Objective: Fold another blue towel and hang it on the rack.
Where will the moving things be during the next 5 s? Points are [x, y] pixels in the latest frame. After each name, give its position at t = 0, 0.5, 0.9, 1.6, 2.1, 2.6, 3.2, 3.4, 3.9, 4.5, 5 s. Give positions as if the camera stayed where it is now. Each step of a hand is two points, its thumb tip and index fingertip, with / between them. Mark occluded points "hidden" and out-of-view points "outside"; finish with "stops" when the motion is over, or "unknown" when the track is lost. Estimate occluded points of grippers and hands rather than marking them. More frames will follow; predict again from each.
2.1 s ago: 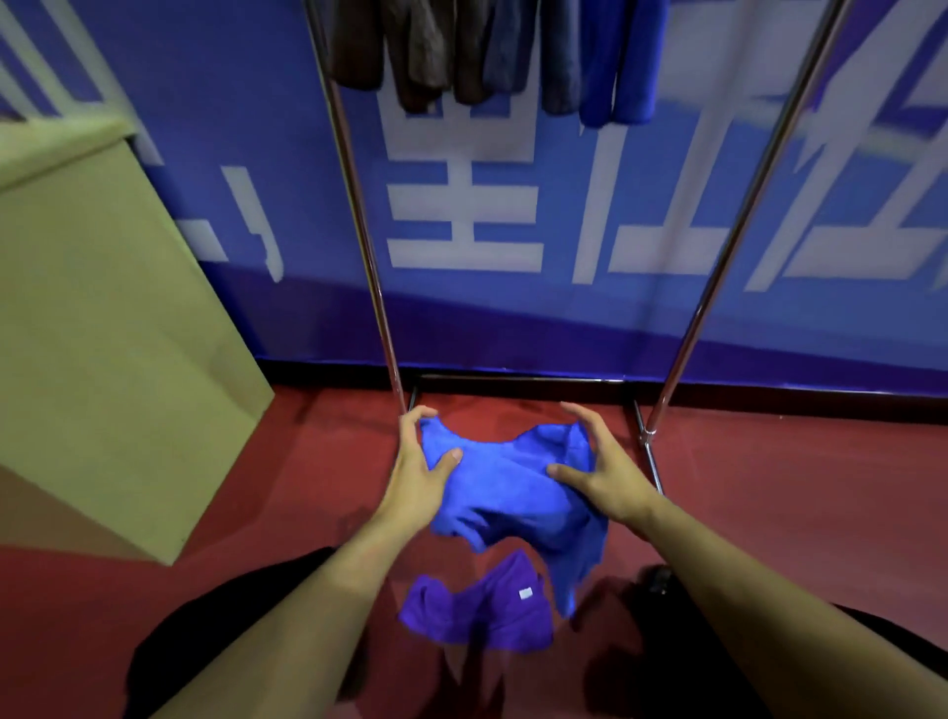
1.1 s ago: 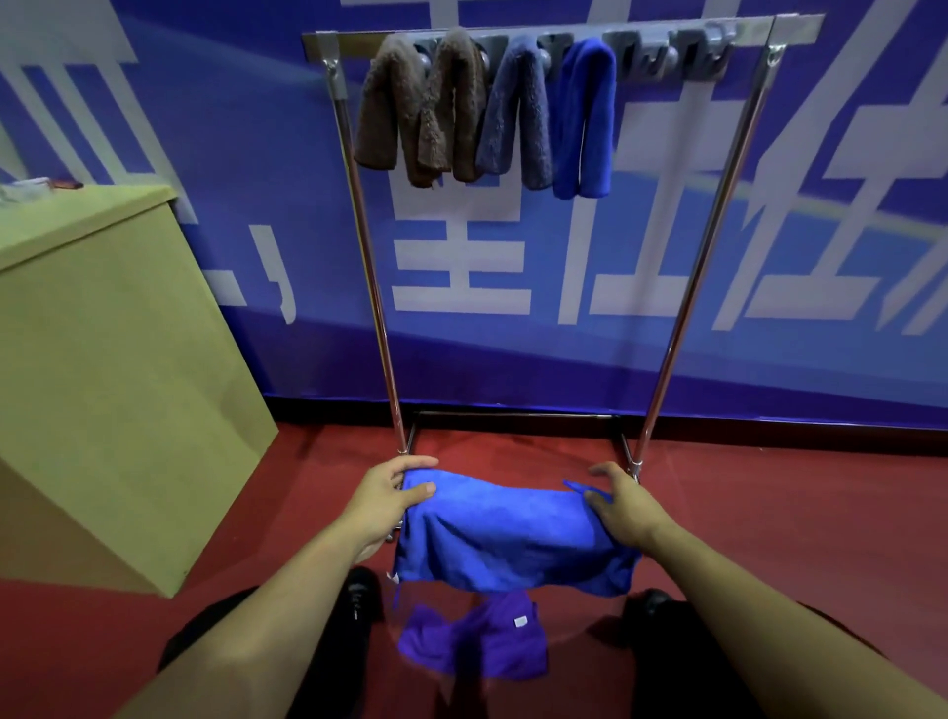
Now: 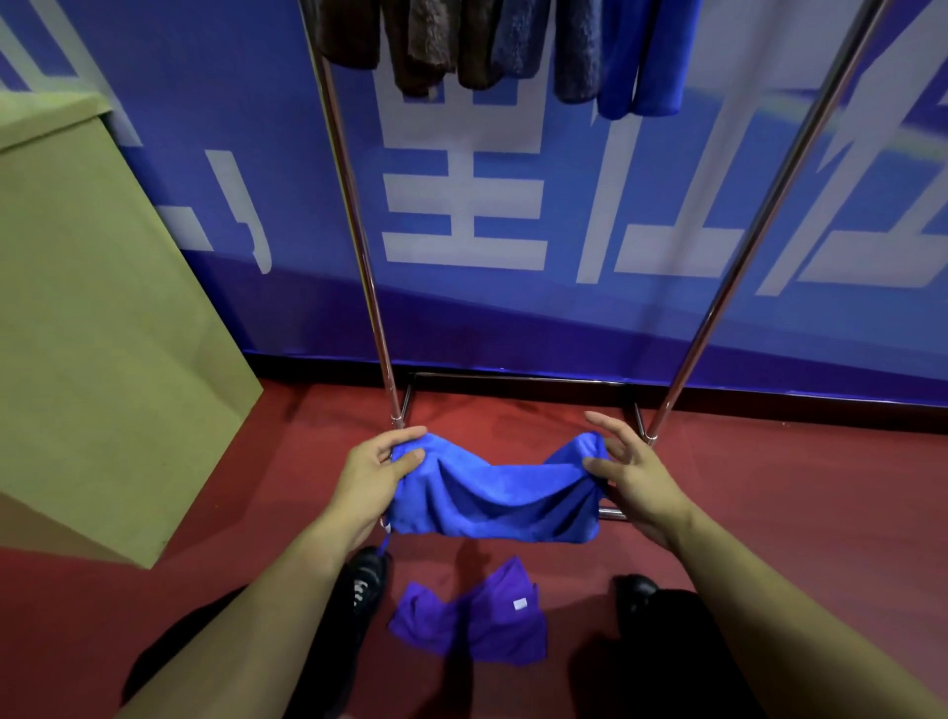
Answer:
blue towel: [496, 497] [502, 479] [505, 469] [503, 469] [506, 447] [508, 457] [506, 457] [505, 464] [506, 472] [501, 466] [504, 481]
left hand: [419, 459]/[423, 433] [398, 458]/[402, 428] [391, 453]/[387, 427] [383, 429]/[383, 415] [386, 423]/[383, 406] [390, 429]/[407, 407] [411, 455]/[396, 403] [407, 455]/[393, 404] [400, 452]/[403, 429] [396, 449]/[402, 436] [386, 473]/[412, 465]
right hand: [584, 466]/[580, 426] [634, 464]/[618, 455] [637, 430]/[623, 419] [617, 434]/[618, 422] [638, 417]/[642, 402] [611, 438]/[618, 405] [604, 457]/[617, 405] [606, 458]/[619, 407] [610, 458]/[609, 440] [628, 451]/[603, 451] [609, 472]/[596, 457]

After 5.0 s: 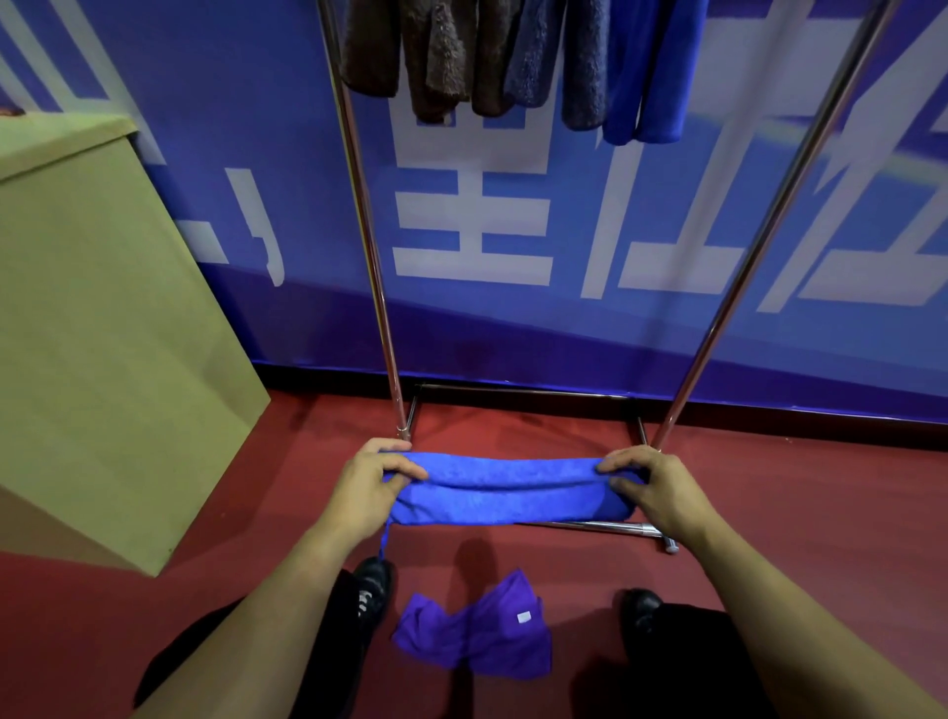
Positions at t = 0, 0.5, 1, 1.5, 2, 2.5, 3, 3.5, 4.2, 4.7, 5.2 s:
blue towel: [511, 491] [516, 592] [512, 540] [509, 480] [516, 457] [514, 459] [513, 512] [441, 530] [503, 546] [498, 510] [479, 504]
left hand: [395, 481]/[421, 473] [413, 554]/[413, 536] [405, 508]/[404, 486] [401, 467]/[406, 457] [400, 445]/[397, 428] [404, 453]/[391, 424] [429, 471]/[435, 448] [471, 506]/[480, 482] [477, 468]/[471, 440] [499, 467]/[514, 479] [482, 448]/[486, 461]
right hand: [614, 483]/[601, 468] [616, 566]/[609, 542] [622, 545]/[616, 527] [624, 460]/[624, 450] [634, 440]/[641, 424] [622, 458]/[643, 432] [616, 525]/[611, 515] [545, 529]/[538, 505] [512, 541]/[500, 513] [522, 485]/[520, 443] [509, 492]/[511, 457]

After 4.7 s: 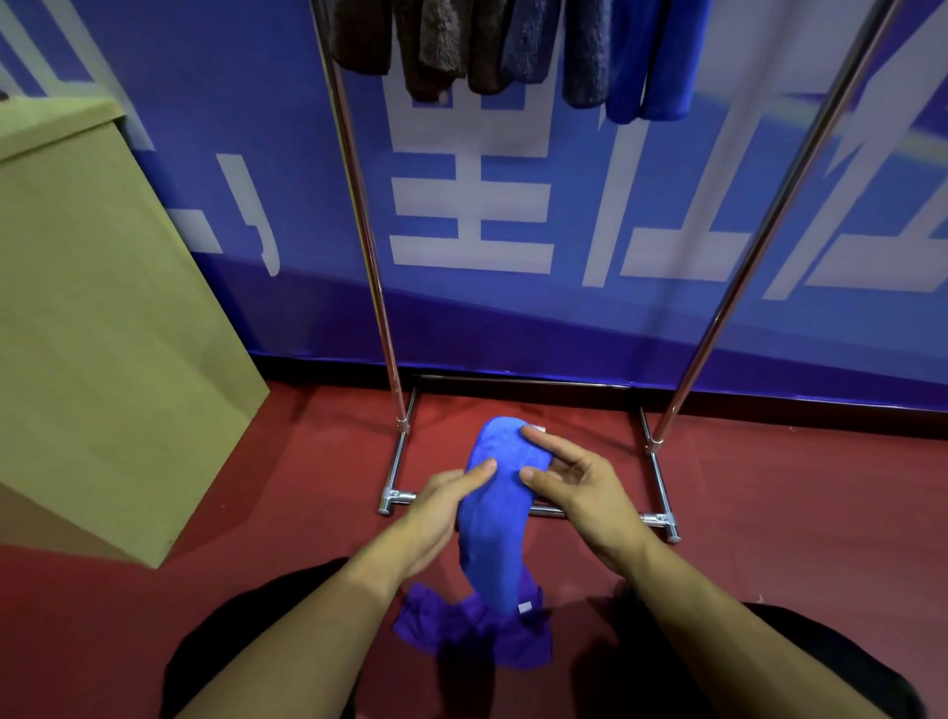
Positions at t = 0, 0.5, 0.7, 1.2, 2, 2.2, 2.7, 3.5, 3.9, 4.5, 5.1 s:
blue towel: [498, 504] [478, 497] [475, 511] [498, 532] [518, 494] [498, 487] [513, 494] [594, 386] [760, 161] outside outside
left hand: [498, 460]/[513, 472] [481, 441]/[485, 454] [486, 444]/[504, 472] [499, 452]/[514, 472] [509, 475]/[497, 468] [499, 462]/[488, 462] [498, 462]/[519, 445] [597, 346]/[590, 307] [747, 212]/[733, 140] outside outside
right hand: [521, 478]/[520, 435] [509, 485]/[511, 450] [496, 509]/[514, 483] [514, 473]/[529, 480] [539, 448]/[553, 463] [535, 451]/[552, 469] [536, 449]/[528, 467] [588, 330]/[577, 318] [765, 180]/[757, 132] outside outside

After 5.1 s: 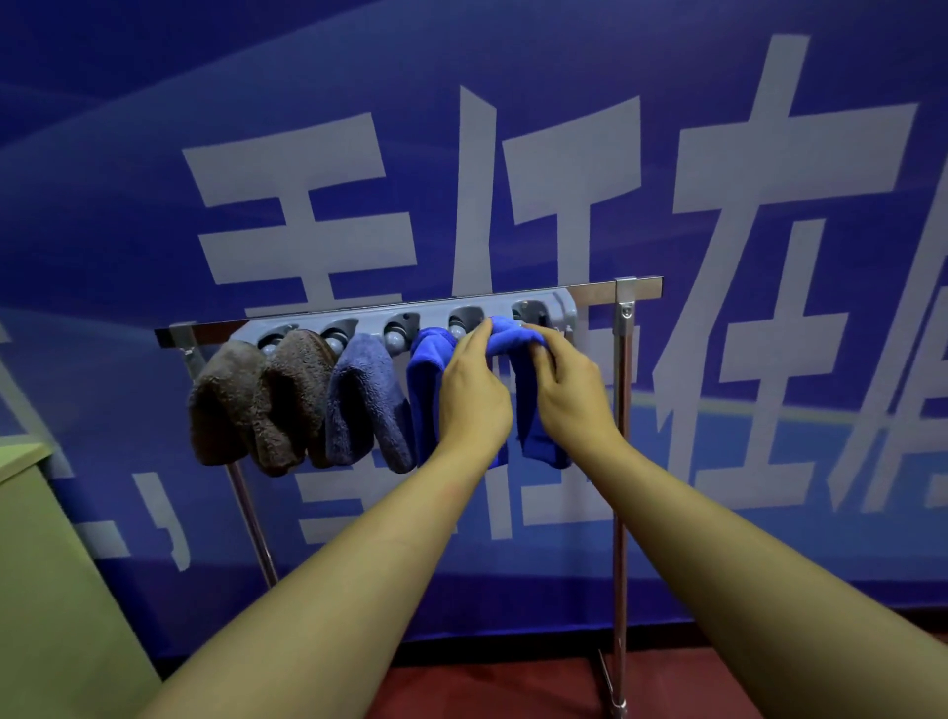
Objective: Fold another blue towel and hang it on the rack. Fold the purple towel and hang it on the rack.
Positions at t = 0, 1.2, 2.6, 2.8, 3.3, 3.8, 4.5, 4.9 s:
blue towel: [521, 371] [525, 421] stops
left hand: [476, 373]/[485, 316] [457, 438]/[453, 402] outside outside outside outside outside outside
right hand: [539, 344]/[521, 329] [530, 422]/[524, 396] outside outside outside outside outside outside/[457, 708]

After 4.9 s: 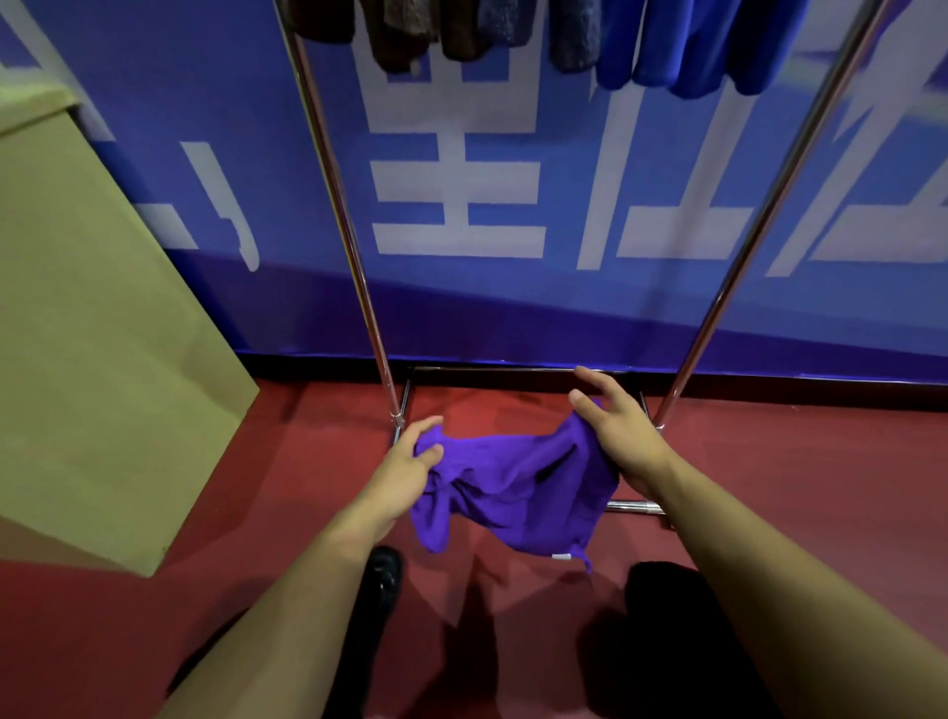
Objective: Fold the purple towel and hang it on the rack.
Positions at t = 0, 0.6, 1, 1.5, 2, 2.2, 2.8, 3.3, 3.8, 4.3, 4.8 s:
purple towel: [515, 485] [501, 456] [526, 473] [507, 468] [503, 450] [514, 412] [510, 404] [509, 413] [504, 437] [504, 418] [504, 436]
left hand: [445, 451]/[453, 425] [455, 448]/[448, 455] [435, 416]/[442, 428] [434, 444]/[419, 407] [409, 414]/[410, 407] [417, 416]/[412, 394] [402, 392]/[396, 370] [429, 419]/[399, 357] [412, 409]/[403, 387] [409, 414]/[411, 403] [381, 441]/[425, 436]
right hand: [569, 397]/[570, 373] [572, 406]/[558, 393] [588, 400]/[574, 414] [571, 434]/[565, 425] [600, 385]/[597, 382] [604, 383]/[609, 361] [614, 368]/[622, 346] [585, 404]/[607, 337] [601, 394]/[614, 357] [597, 410]/[599, 390] [610, 426]/[591, 421]

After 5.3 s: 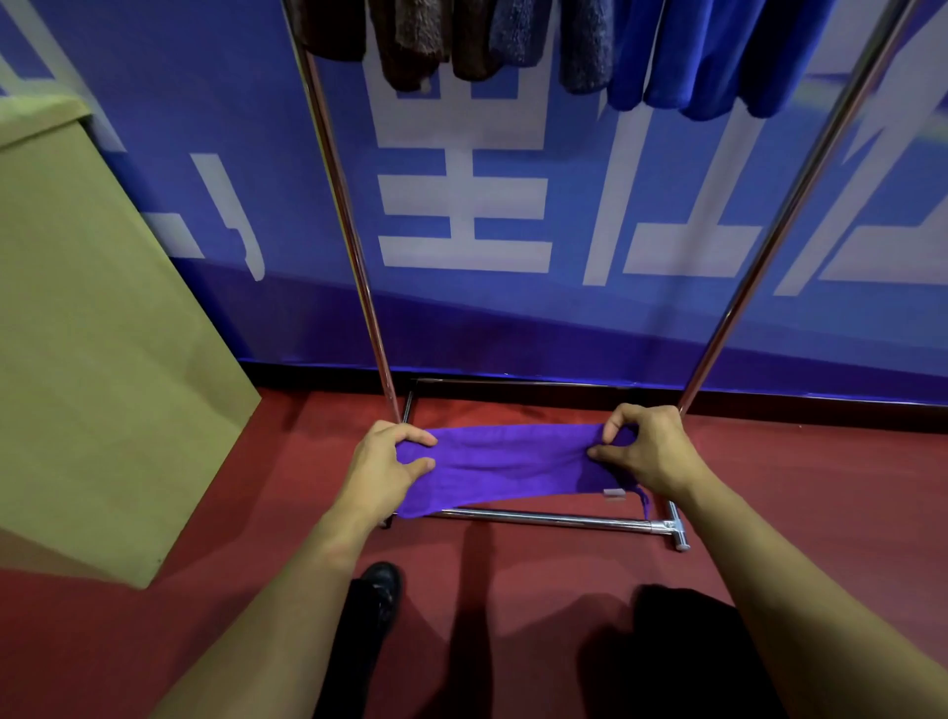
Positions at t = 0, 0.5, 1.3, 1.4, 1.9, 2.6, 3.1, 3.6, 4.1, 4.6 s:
purple towel: [512, 463] [518, 455] [435, 520] [448, 518] [482, 525] [496, 484] [472, 508] [518, 503] [535, 479] [536, 434]
left hand: [431, 464]/[435, 443] [432, 445]/[426, 416] [477, 467]/[469, 456] [482, 467]/[475, 457] [468, 436]/[465, 430] [500, 443]/[507, 456] [485, 437]/[494, 456] [481, 431]/[471, 444] [510, 456]/[495, 459] [520, 393]/[507, 406]
right hand: [588, 457]/[604, 443] [600, 438]/[615, 423] [543, 483]/[544, 445] [528, 490]/[527, 447] [484, 510]/[472, 426] [517, 439]/[521, 403] [485, 510]/[480, 433] [516, 436]/[523, 454] [536, 414]/[531, 436] [552, 376]/[537, 414]

